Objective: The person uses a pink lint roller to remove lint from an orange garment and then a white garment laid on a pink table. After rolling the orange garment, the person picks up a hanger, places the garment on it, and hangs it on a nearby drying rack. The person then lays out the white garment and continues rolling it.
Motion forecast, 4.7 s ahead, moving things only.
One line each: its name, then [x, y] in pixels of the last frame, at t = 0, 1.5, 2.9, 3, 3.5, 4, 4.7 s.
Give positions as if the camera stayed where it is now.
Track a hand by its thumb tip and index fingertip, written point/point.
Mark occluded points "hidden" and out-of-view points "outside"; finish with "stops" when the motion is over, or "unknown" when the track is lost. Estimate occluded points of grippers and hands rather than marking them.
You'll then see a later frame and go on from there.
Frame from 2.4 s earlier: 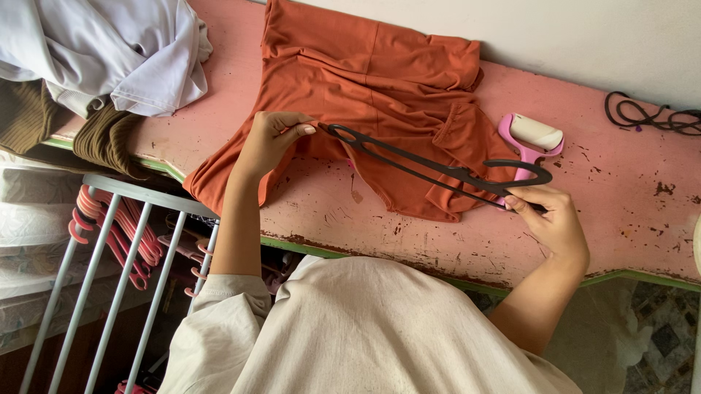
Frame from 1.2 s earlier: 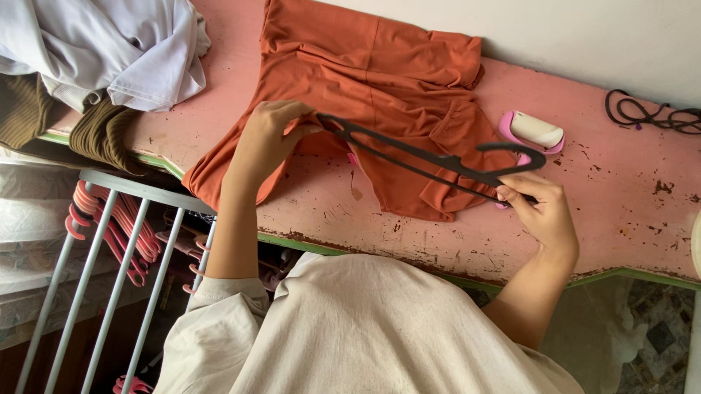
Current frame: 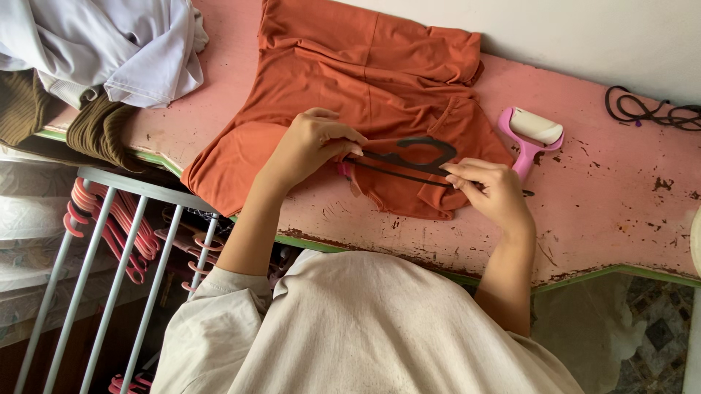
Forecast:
black plastic hanger: [394, 164] [379, 142] [370, 186] [354, 195] [346, 194] [366, 172] [329, 135]
left hand: [356, 146]/[359, 137] [305, 142]/[300, 128] [299, 144]/[293, 144] [305, 150]/[297, 151] [307, 154]/[301, 152] [315, 172]/[303, 158] [267, 201]/[249, 213]
right hand: [451, 179]/[447, 167] [470, 155]/[477, 143] [416, 168]/[421, 170] [398, 187]/[403, 178] [369, 204]/[361, 186] [400, 178]/[404, 173] [400, 185]/[427, 134]

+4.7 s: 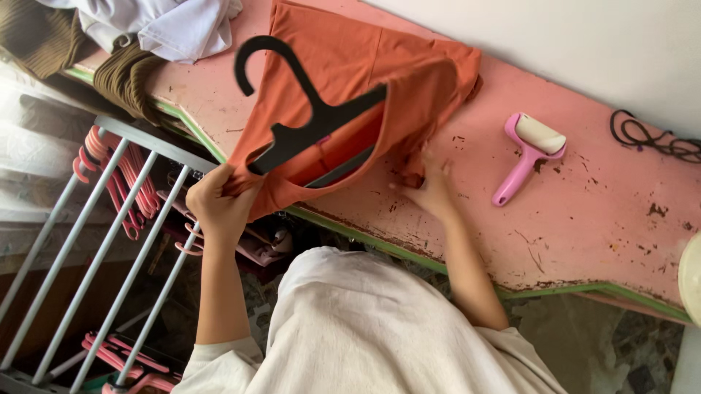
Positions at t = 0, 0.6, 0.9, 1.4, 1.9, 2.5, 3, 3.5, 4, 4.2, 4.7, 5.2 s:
orange garment: [356, 93] [342, 127] [324, 143] [222, 252] [187, 377] [212, 353] [212, 334] [222, 329] [224, 314] [223, 298] [200, 286] [212, 291]
black plastic hanger: [323, 123] [266, 161] [243, 181] [53, 389] outside outside outside [179, 387] [194, 335] [181, 322] [150, 300] [161, 293]
left hand: [253, 176]/[233, 184] [252, 239]/[244, 251] [239, 267]/[229, 280] outside outside outside outside outside outside outside outside outside/[161, 393]
right hand: [389, 187]/[424, 142] [389, 172]/[400, 131] [385, 184]/[391, 168] [282, 263]/[266, 236] [190, 391]/[166, 346] outside/[130, 391] outside outside/[171, 391] [162, 318]/[180, 318] [147, 307]/[160, 313] [125, 284]/[126, 284] [166, 275]/[160, 270]

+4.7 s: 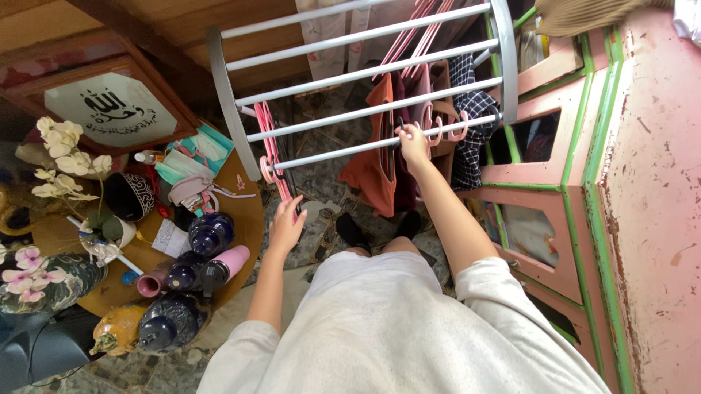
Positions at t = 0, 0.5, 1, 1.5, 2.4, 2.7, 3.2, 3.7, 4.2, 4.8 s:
white garment: [690, 22] [690, 22] [690, 22] [690, 22] [690, 22] [690, 22] outside outside outside outside
left hand: [306, 213]/[300, 196] [316, 219]/[311, 203] [355, 224]/[354, 206] [539, 212]/[550, 198] [663, 46]/[676, 8] outside outside outside outside outside
right hand: [396, 125]/[394, 124] [410, 148]/[407, 139] [515, 213]/[512, 203] [672, 286]/[686, 268] [679, 178]/outside [661, 78]/outside outside outside outside outside

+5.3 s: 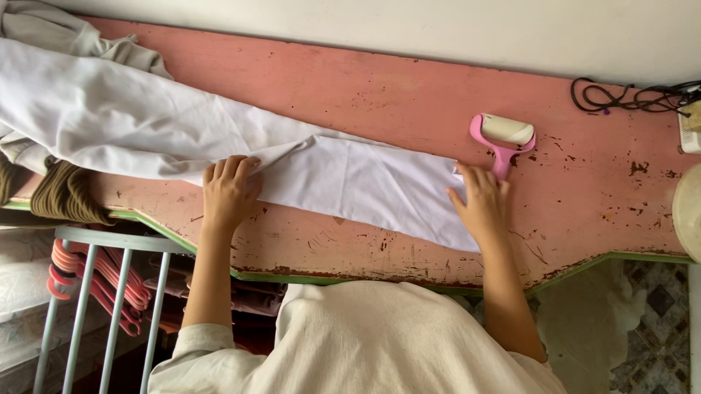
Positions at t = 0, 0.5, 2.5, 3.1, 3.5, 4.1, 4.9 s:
white garment: [235, 148] [231, 150] [236, 133] [240, 125] [246, 129] [254, 134] [245, 125]
left hand: [259, 178]/[254, 161] [270, 192]/[243, 172] [27, 178]/[7, 157] [300, 134]/[288, 98] [346, 121]/[332, 86] [241, 92]/[221, 66] [368, 164]/[359, 128]
right hand: [448, 190]/[460, 166] [426, 192]/[436, 170] [475, 199]/[463, 187] [440, 138]/[455, 108] [404, 103]/[419, 74] [453, 100]/[470, 74] [479, 168]/[501, 153]

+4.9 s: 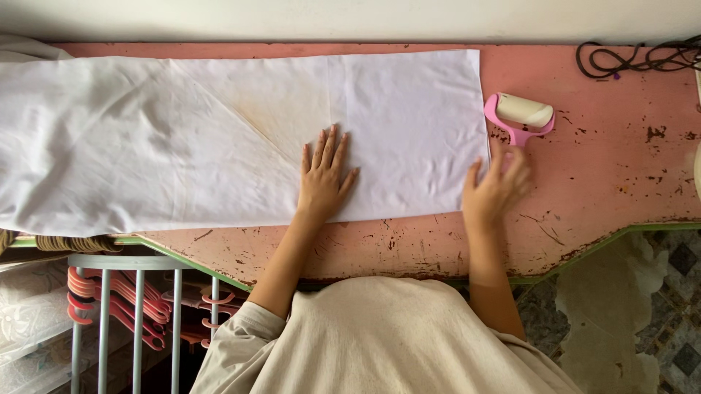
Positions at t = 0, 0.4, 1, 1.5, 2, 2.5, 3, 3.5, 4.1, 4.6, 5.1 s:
pink lint roller: [519, 126] [544, 132] [356, 158] [344, 78] [356, 194] [347, 194] [339, 153] [354, 227] [370, 83] [391, 208] [403, 162]
left hand: [358, 168]/[345, 132] [343, 166]/[338, 135] [314, 154]/[303, 123] [313, 154]/[301, 123] [313, 152]/[302, 122] [310, 151]/[311, 122] [310, 150]/[311, 124] [309, 147]/[309, 120] stops
right hand: [478, 159]/[500, 141] [524, 151]/[555, 125] [367, 187]/[372, 152] [345, 105]/[358, 74] [369, 199]/[370, 176] [360, 203]/[366, 176] [354, 162]/[361, 137] [379, 218]/[385, 196] [377, 96]/[384, 72] [397, 210]/[402, 189] [397, 174]/[405, 147]

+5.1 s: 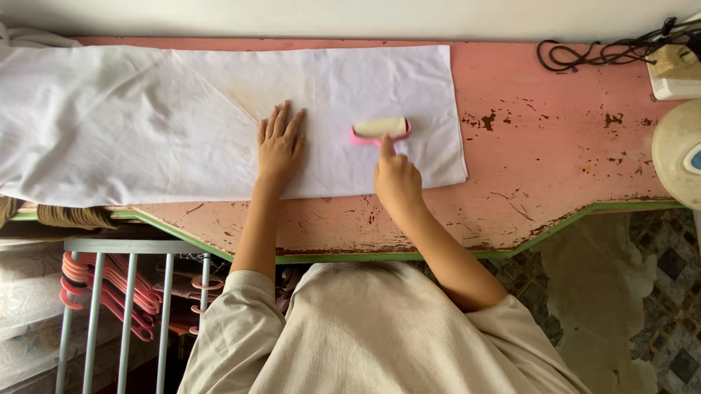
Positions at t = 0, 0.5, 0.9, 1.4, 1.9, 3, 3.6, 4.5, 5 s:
pink lint roller: [382, 136] [413, 123] [416, 163] [405, 63] [428, 138] [445, 51] [454, 174] [453, 158] [458, 165]
left hand: [300, 134]/[301, 108] [368, 152]/[362, 125] [375, 158]/[367, 128] stops
right hand: [382, 159]/[390, 134] [411, 145]/[420, 121] [418, 182]/[423, 158] [406, 87]/[412, 64] [433, 146]/[435, 134] [447, 74]/[452, 56] [464, 186]/[462, 169] [456, 176]/[460, 155] [469, 181]/[467, 166]

